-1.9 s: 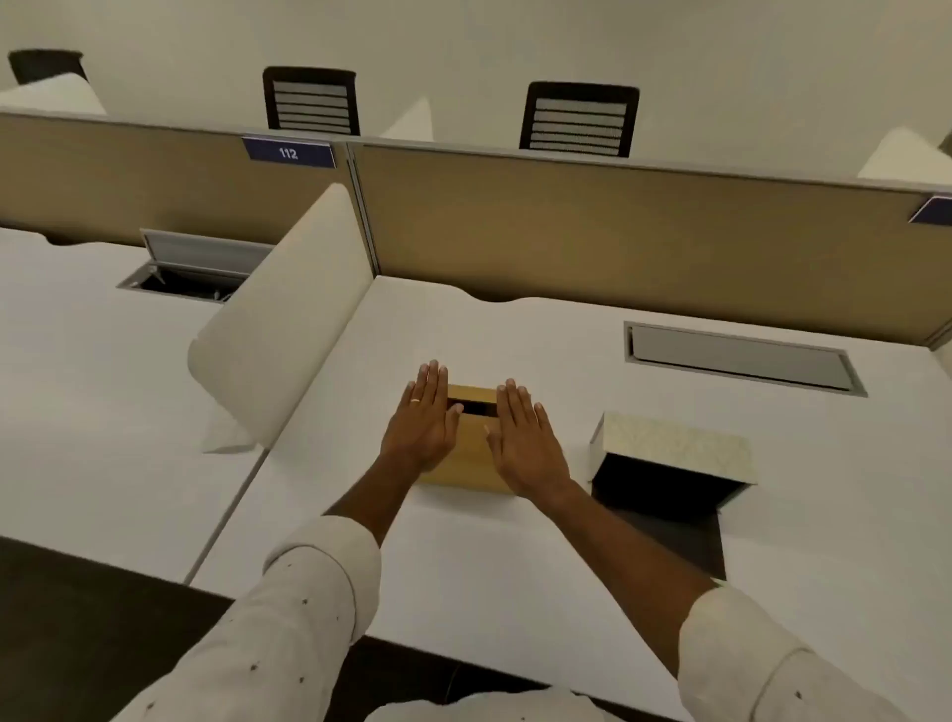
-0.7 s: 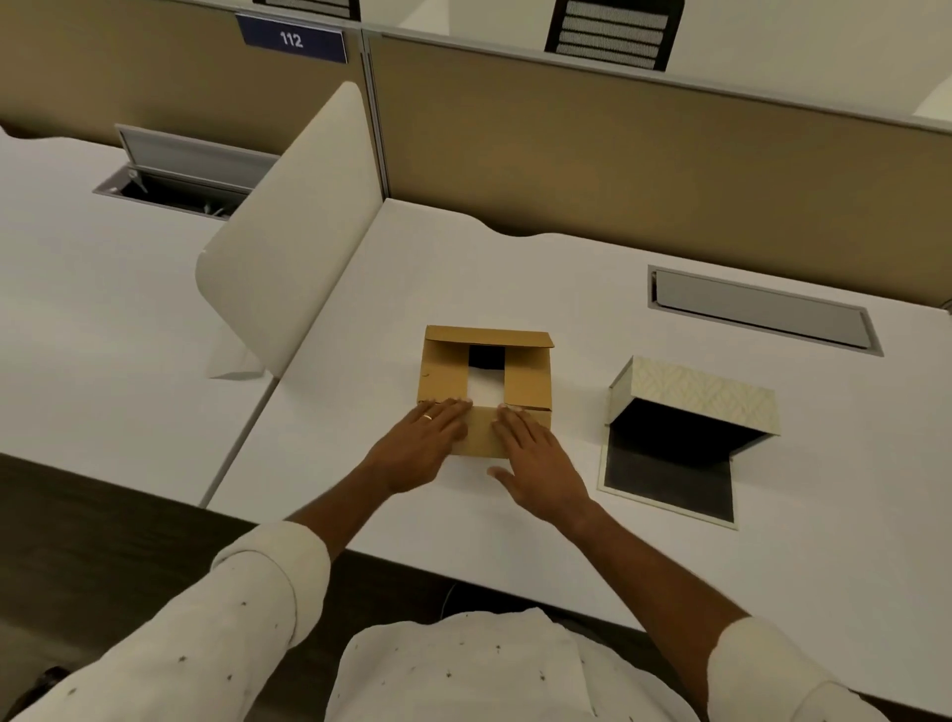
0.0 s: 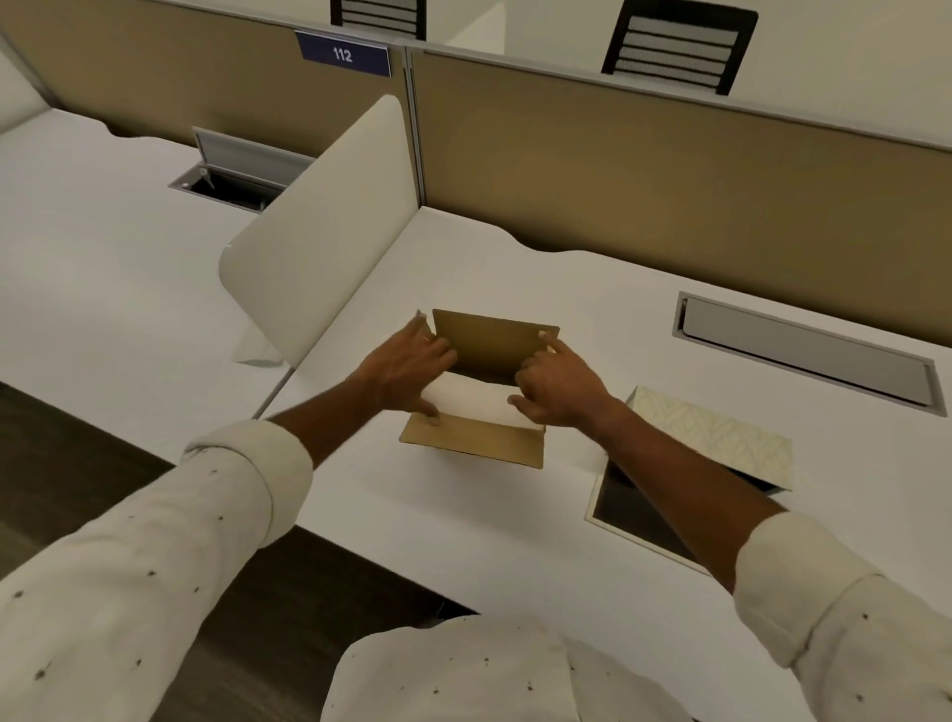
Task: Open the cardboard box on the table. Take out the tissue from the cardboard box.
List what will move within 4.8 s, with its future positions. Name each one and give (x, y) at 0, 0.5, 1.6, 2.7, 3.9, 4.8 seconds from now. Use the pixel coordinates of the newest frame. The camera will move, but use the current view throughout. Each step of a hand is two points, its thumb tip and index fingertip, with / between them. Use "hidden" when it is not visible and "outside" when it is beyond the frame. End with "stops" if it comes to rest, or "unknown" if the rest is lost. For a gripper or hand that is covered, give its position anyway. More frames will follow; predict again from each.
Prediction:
stack of white tissues: (474, 400) (474, 400) (474, 400) (479, 415) (477, 412) (468, 336)
left hand: (435, 415)/(444, 356) (438, 434)/(469, 323) (455, 358)/(464, 325) (492, 416)/(477, 402) (473, 426)/(482, 392) (442, 338)/(433, 285)
right hand: (514, 394)/(537, 395) (513, 411)/(525, 320) (519, 372)/(513, 364) (491, 419)/(495, 413) (483, 423)/(482, 410) (481, 365)/(499, 310)

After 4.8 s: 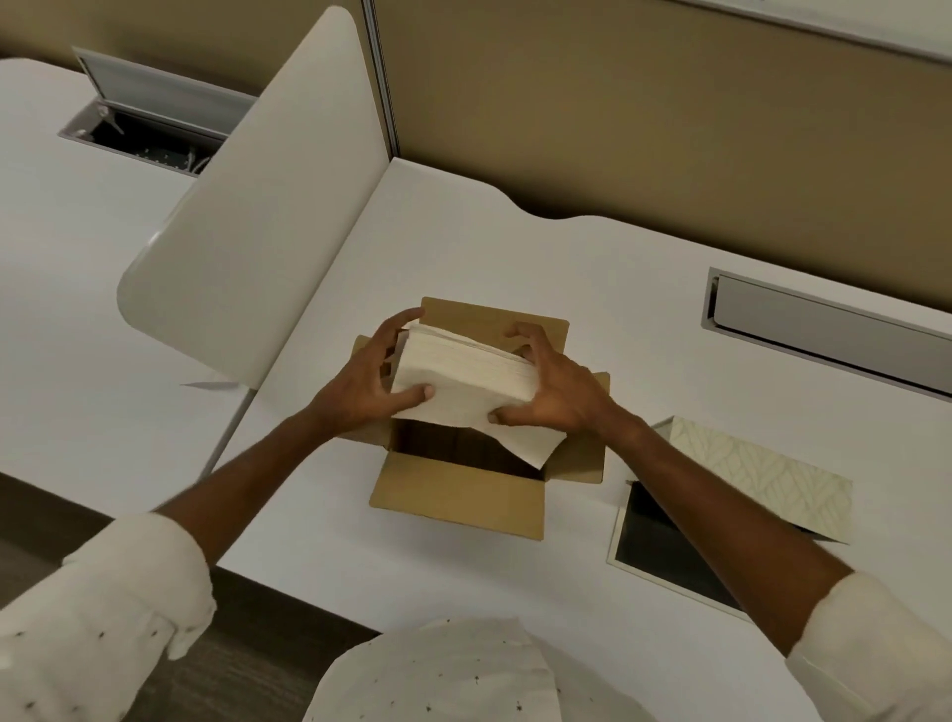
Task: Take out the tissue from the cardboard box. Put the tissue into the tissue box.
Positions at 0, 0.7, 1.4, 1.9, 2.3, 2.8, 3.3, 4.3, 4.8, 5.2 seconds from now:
stack of white tissues: (470, 389) (495, 418) (706, 633) (733, 552) (734, 552) (733, 556) (733, 556) (730, 555) (743, 563) (735, 558)
left hand: (437, 390)/(420, 311) (433, 401)/(443, 396) (656, 585)/(635, 545) (705, 520)/(678, 498) (687, 507)/(649, 499) (671, 506)/(644, 501) (673, 513)/(649, 503) (668, 512)/(644, 500) (671, 513)/(639, 491) (702, 617)/(748, 596)
right hand: (488, 417)/(507, 335) (538, 381)/(560, 353) (770, 653)/(773, 599) (781, 556)/(797, 549) (797, 549)/(798, 544) (815, 563)/(799, 555) (819, 561)/(800, 551) (818, 566)/(797, 554) (854, 573)/(843, 560) (787, 489)/(805, 442)

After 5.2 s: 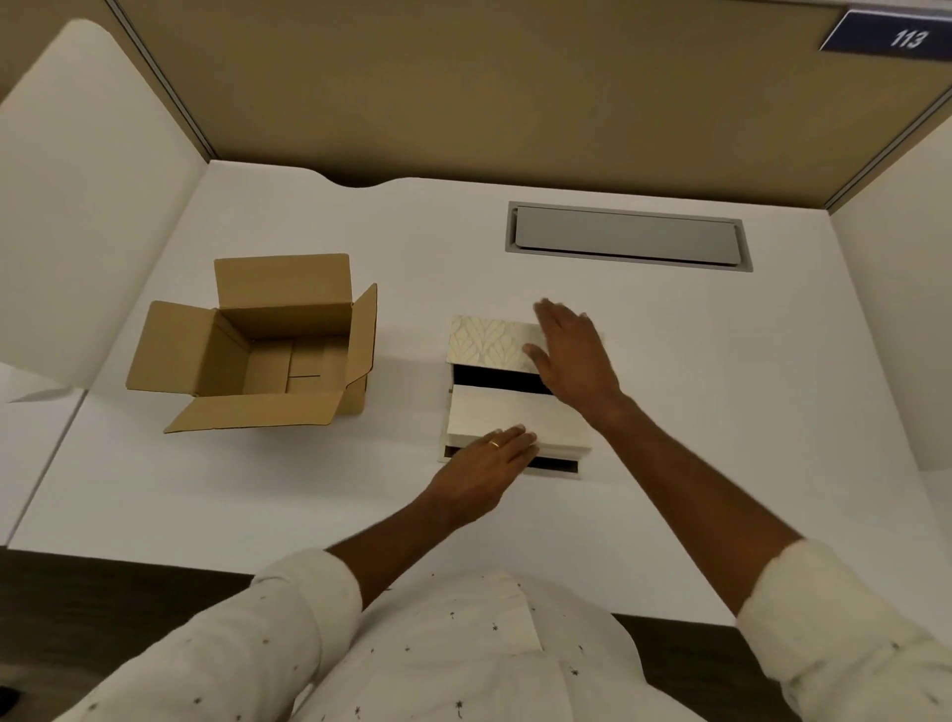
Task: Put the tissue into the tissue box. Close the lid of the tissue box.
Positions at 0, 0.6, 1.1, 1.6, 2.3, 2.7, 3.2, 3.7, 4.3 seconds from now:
stack of white tissues: (518, 418) (524, 434) (522, 451) (513, 448) (506, 446) (512, 436) (520, 421) (528, 404) (528, 404)
cream patterned tissue box: (518, 375) (520, 390) (520, 404) (520, 404) (515, 404) (521, 405) (522, 407) (522, 417) (522, 401)
left hand: (502, 476)/(532, 447) (485, 476)/(518, 443) (480, 488)/(503, 463) (498, 493)/(514, 457) (518, 478)/(528, 449) (508, 473)/(519, 447) (486, 450)/(501, 371) (475, 456)/(495, 402) (470, 429)/(478, 385)
right hand: (529, 344)/(541, 305) (521, 390)/(525, 349) (527, 416)/(525, 373) (533, 413)/(523, 379) (530, 409)/(522, 378) (537, 438)/(530, 379) (569, 450)/(574, 397) (562, 469)/(571, 416) (591, 454)/(577, 404)

